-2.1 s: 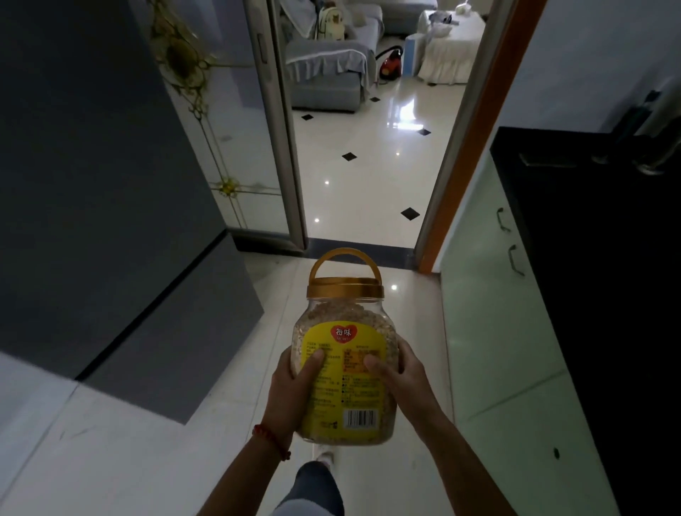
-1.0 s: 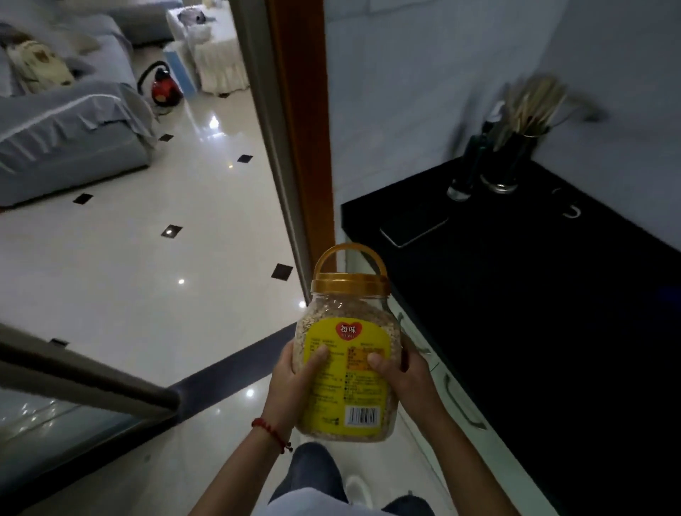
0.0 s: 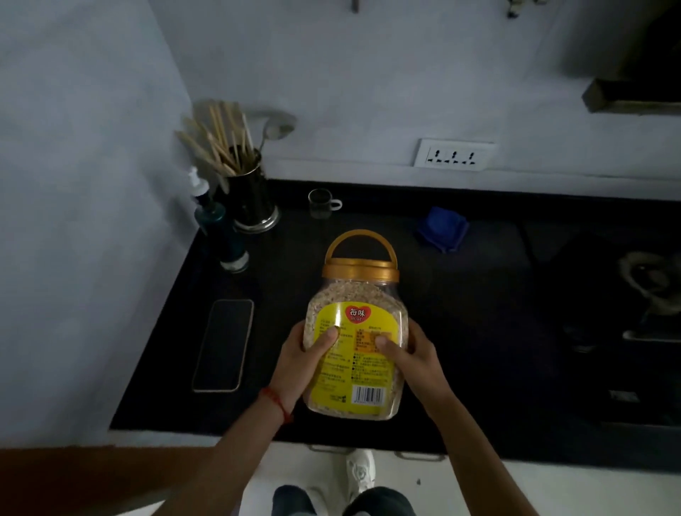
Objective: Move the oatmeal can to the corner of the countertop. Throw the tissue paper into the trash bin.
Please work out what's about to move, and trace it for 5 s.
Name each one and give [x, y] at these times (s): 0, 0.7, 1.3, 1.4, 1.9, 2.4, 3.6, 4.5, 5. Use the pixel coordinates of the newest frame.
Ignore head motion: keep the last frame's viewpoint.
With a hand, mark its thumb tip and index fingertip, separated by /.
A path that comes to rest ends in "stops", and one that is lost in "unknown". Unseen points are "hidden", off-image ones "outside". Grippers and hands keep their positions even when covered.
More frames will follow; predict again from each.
oatmeal jar with yellow label and gold lid: [356, 340] [381, 234] [385, 194] [386, 188] [386, 184] [386, 184] hidden hidden hidden
left hand: [343, 334]/[328, 323] [371, 259]/[356, 219] [371, 217]/[352, 194] [373, 211]/[354, 190] [366, 211]/[355, 205] [390, 303]/[389, 295] outside outside outside
right hand: [374, 344]/[381, 319] [393, 265]/[411, 219] [398, 219]/[414, 187] [399, 213]/[414, 183] [408, 221]/[421, 209] [480, 365]/[495, 357] outside outside outside

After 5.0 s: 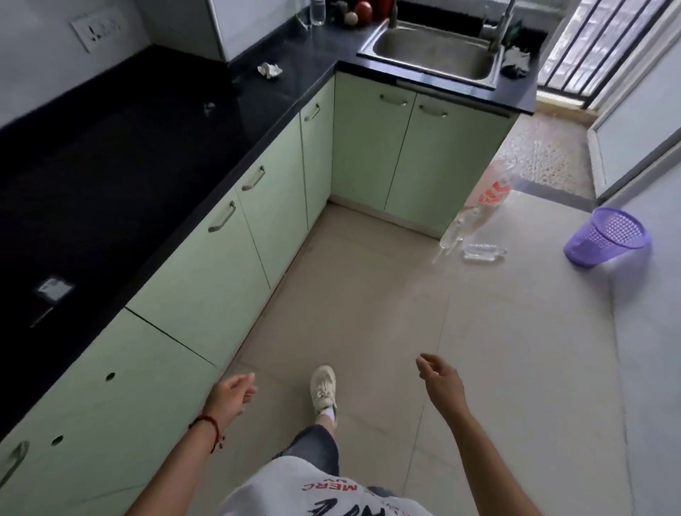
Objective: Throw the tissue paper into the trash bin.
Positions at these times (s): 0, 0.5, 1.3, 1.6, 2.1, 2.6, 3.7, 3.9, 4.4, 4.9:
crumpled white tissue: [269, 70] [269, 70] [269, 70] [269, 70] [269, 69] [277, 80] [509, 182] [542, 208] [629, 197] outside
left hand: [253, 375]/[257, 382] [290, 216]/[294, 223] [296, 150]/[301, 151] [279, 106]/[280, 107] [264, 111]/[254, 111] [264, 109]/[254, 111] [444, 133]/[441, 136] [481, 142]/[477, 147] [542, 153]/[535, 159] [658, 134]/[648, 140]
right hand: [416, 359]/[415, 357] [402, 247]/[402, 251] [364, 118]/[363, 123] [330, 91]/[329, 96] [272, 58]/[268, 53] [275, 70]/[272, 69] [504, 173]/[511, 173] [538, 197]/[544, 201] [629, 188]/[633, 190] outside

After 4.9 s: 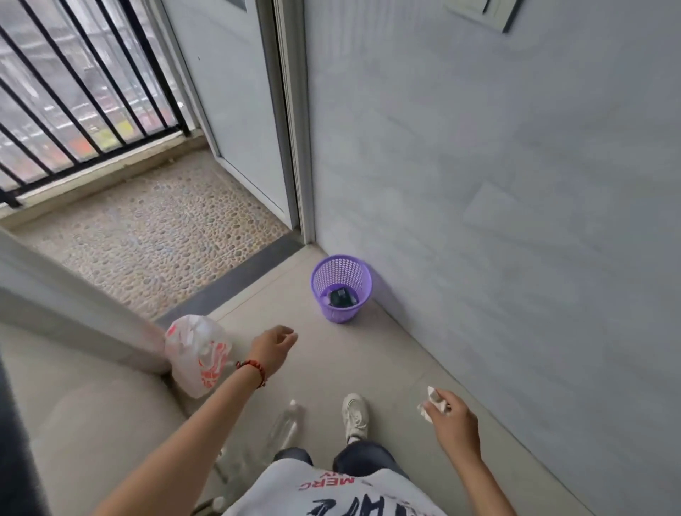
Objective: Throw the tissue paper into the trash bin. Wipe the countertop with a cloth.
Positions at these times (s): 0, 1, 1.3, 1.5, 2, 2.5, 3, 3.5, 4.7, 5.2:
crumpled white tissue: [432, 404] [361, 248] [352, 229] [345, 222] [338, 222] hidden hidden hidden hidden hidden
left hand: [294, 334]/[293, 336] [281, 224]/[279, 231] [282, 220]/[281, 227] [279, 227]/[278, 234] [265, 228]/[264, 237] [281, 328]/[282, 332] outside outside unknown
right hand: [424, 404]/[428, 394] [357, 246]/[359, 247] [347, 228]/[350, 230] [347, 220]/[355, 223] [365, 228]/[367, 232] [342, 246]/[342, 250] [300, 373]/[298, 372] outside unknown

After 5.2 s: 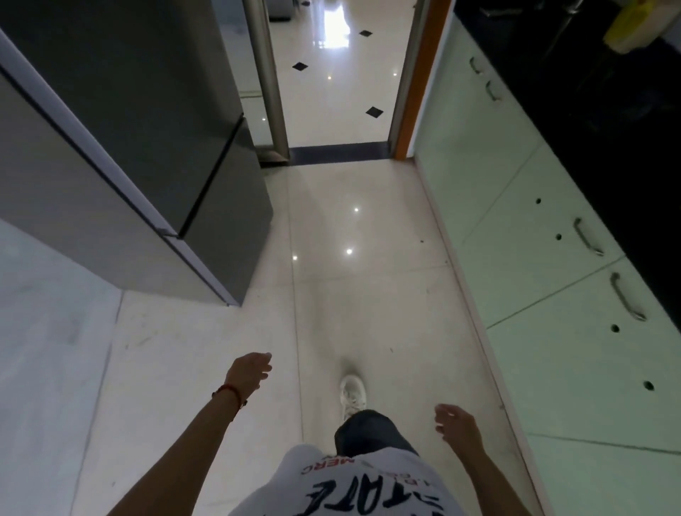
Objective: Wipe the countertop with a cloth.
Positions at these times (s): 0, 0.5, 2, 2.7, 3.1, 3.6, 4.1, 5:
folded blue cloth: hidden hidden [640, 68] [640, 68] [640, 68] [635, 71] [609, 64] [424, 166]
left hand: [270, 356]/[272, 363] [271, 248]/[274, 252] [421, 68]/[417, 77] [537, 48]/[536, 54] [552, 56]/[546, 67] [551, 58]/[545, 68] [550, 59]/[543, 70] [513, 120]/[507, 143]
right hand: [435, 413]/[434, 413] [393, 223]/[394, 228] [445, 133]/[443, 130] [577, 69]/[580, 64] [643, 60]/[647, 68] [646, 61]/[662, 71] [618, 56]/[633, 64] [432, 156]/[424, 168]

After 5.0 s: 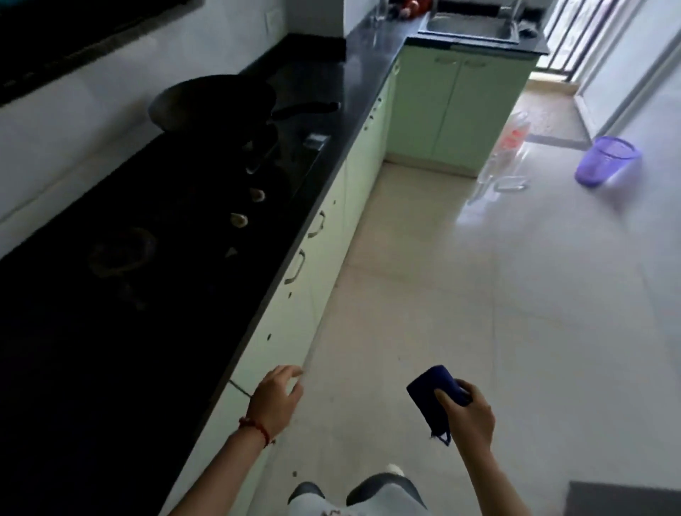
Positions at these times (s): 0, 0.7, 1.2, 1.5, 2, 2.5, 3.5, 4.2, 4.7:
folded blue cloth: [435, 398] [511, 299] [527, 231] [524, 184] [482, 120] [451, 92] [372, 58] [351, 62] [338, 63]
left hand: [304, 378]/[304, 374] [384, 296]/[386, 298] [441, 184]/[440, 188] [437, 161]/[437, 165] [414, 136]/[414, 142] [402, 70]/[404, 70] [358, 78]/[345, 84] stops
right hand: [437, 391]/[450, 381] [514, 288]/[522, 285] [531, 219]/[539, 220] [526, 172]/[531, 172] [483, 111]/[485, 110] [451, 85]/[453, 82] [372, 53]/[365, 53] [355, 59]/[346, 60] [343, 62]/[334, 60]

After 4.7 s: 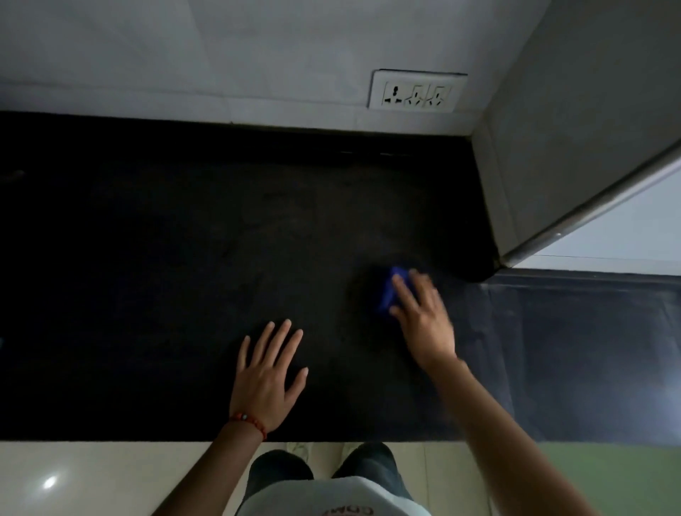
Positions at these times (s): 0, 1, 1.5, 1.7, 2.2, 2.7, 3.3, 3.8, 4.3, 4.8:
folded blue cloth: [396, 290] [383, 340] [374, 362] [332, 391] outside outside outside outside outside outside
left hand: [304, 360]/[297, 331] [303, 369]/[296, 338] [288, 405]/[271, 370] [233, 482]/[208, 450] outside outside outside outside outside outside
right hand: [395, 304]/[400, 277] [388, 329]/[405, 301] [378, 354]/[388, 340] [332, 381]/[342, 361] outside outside outside outside outside outside

